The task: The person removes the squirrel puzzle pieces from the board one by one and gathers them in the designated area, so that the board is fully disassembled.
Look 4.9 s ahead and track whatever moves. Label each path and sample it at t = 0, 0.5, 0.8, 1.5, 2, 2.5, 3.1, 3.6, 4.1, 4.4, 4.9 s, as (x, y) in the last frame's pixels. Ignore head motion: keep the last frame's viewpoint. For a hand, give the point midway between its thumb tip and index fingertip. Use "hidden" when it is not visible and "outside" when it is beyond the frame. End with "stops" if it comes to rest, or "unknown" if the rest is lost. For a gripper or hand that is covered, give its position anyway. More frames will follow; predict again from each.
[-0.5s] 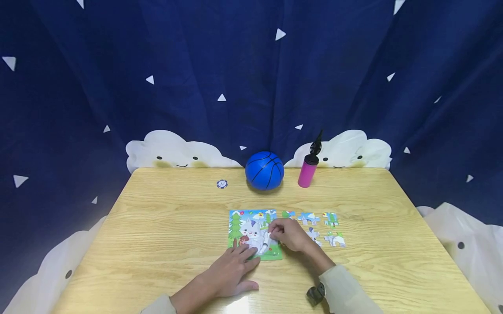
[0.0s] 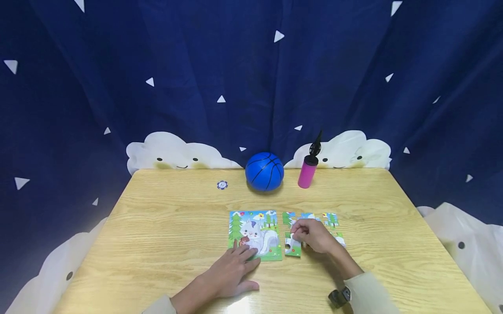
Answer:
green and white corner puzzle piece: (293, 247) (322, 254) (338, 259) (345, 266) stops
white squirrel body puzzle piece: (259, 249) (259, 249) (259, 249) (259, 249) (259, 249) (259, 249) (259, 249) (255, 251) (265, 248) (285, 249) (312, 258)
left hand: (262, 272) (263, 272) (262, 271) (263, 271) (263, 269) (253, 270) (248, 272) stops
right hand: (296, 235) (323, 241) (337, 246) (344, 253) (321, 241) (275, 238) (261, 245) (261, 242) (272, 238) (291, 240) (317, 248)

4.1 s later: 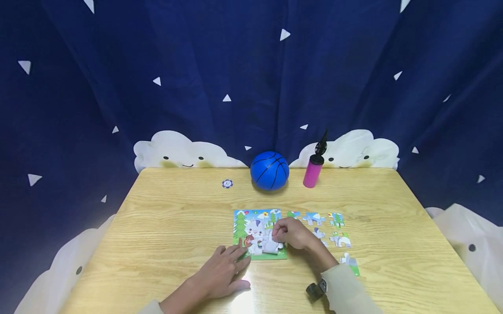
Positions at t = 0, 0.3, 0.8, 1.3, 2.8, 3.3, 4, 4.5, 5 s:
white squirrel body puzzle piece: (270, 247) (289, 248) (317, 258) (324, 265) (325, 263) (325, 263) (325, 263) (325, 263) hidden
green tree trunk puzzle piece: (241, 245) (241, 245) (241, 245) (241, 245) (241, 245) (241, 245) (241, 250) (241, 248) (269, 250)
right hand: (276, 237) (295, 239) (322, 248) (329, 256) (255, 237) (249, 242) (246, 241) (249, 237) (273, 235)

